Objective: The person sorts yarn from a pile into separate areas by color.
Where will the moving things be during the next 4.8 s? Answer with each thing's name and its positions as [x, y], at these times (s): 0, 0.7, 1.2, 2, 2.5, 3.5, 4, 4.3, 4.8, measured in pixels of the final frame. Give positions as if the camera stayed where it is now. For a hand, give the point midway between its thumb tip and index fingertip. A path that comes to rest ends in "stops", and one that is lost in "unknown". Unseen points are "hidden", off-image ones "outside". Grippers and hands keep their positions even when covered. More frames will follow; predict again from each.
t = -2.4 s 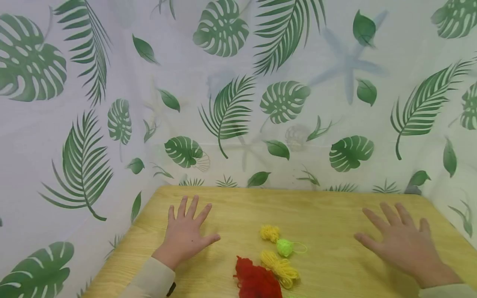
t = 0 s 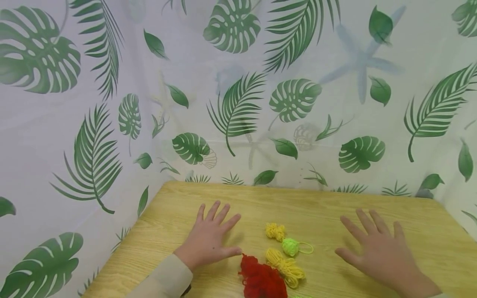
large yellow yarn skein: [285, 266] [285, 266] [285, 266] [281, 264] [283, 265] [311, 244] [366, 225] [385, 229] [391, 239]
small yellow yarn bundle: [275, 232] [275, 232] [275, 232] [274, 236] [269, 239] [266, 241] [264, 238] stops
left hand: [249, 224] [267, 224] [279, 228] [280, 232] [275, 233] [273, 234] [273, 232] [271, 230] [268, 229]
right hand: [337, 227] [304, 245] [290, 259] [288, 264] [290, 264] [314, 244] [361, 227] [382, 232] [388, 237]

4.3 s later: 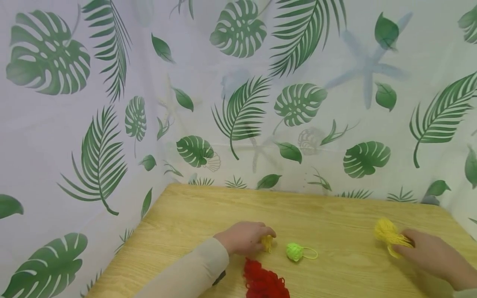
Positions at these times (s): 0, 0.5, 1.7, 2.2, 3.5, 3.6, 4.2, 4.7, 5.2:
large yellow yarn skein: [391, 235] [397, 246] stops
small yellow yarn bundle: [267, 241] [265, 241] [293, 226] [337, 225] [384, 252] [383, 252] [378, 252] stops
left hand: [275, 235] [272, 233] [292, 219] [332, 219] [372, 241] [371, 240] [354, 228] [338, 232] [308, 235]
right hand: [388, 238] [394, 243] [393, 235] [397, 233] [399, 238] [399, 237] [392, 232] [362, 232] [337, 244]

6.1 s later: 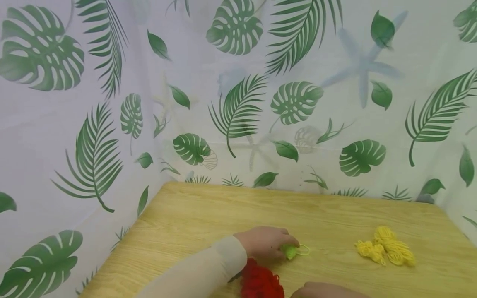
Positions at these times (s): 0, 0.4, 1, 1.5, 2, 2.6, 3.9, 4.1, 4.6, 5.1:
small neon green yarn ball: [290, 252] [289, 250] [289, 250] [289, 251] [289, 252] [289, 252] [290, 231] [291, 227] stops
large neon green yarn skein: hidden hidden [307, 275] [315, 237] [317, 216] [300, 210] [305, 217] stops
left hand: [295, 244] [294, 243] [292, 243] [292, 243] [292, 244] [292, 243] [293, 225] [292, 221] [294, 218] [288, 217]
right hand: outside outside [304, 265] [311, 228] [317, 207] [303, 204] [313, 208] [315, 209] [315, 212] [308, 220]

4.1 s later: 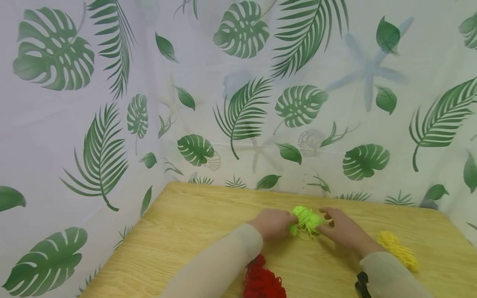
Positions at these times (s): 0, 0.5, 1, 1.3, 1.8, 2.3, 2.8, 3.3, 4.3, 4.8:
small red yarn bundle: [257, 262] [257, 262] [257, 262] [257, 262] [257, 262] [263, 256] [255, 261] [252, 256] [235, 220] [224, 221]
left hand: [295, 223] [296, 220] [291, 219] [284, 226] [269, 238] [266, 249] [263, 251] [262, 250] [245, 214] [234, 215]
right hand: [317, 212] [318, 215] [311, 222] [296, 233] [276, 255] [265, 277] [267, 284] stops

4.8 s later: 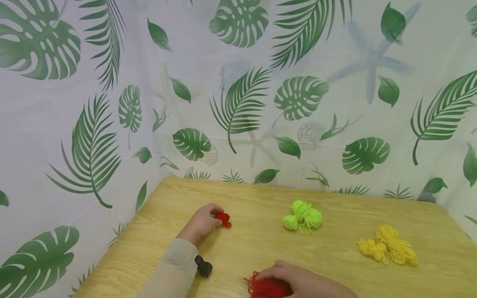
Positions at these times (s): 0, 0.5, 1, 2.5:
large red yarn skein: [269, 288] [269, 286] [264, 263] [235, 218]
left hand: [232, 211] [231, 211] [229, 211] [222, 218]
right hand: [269, 279] [270, 277] [268, 252] [242, 211]

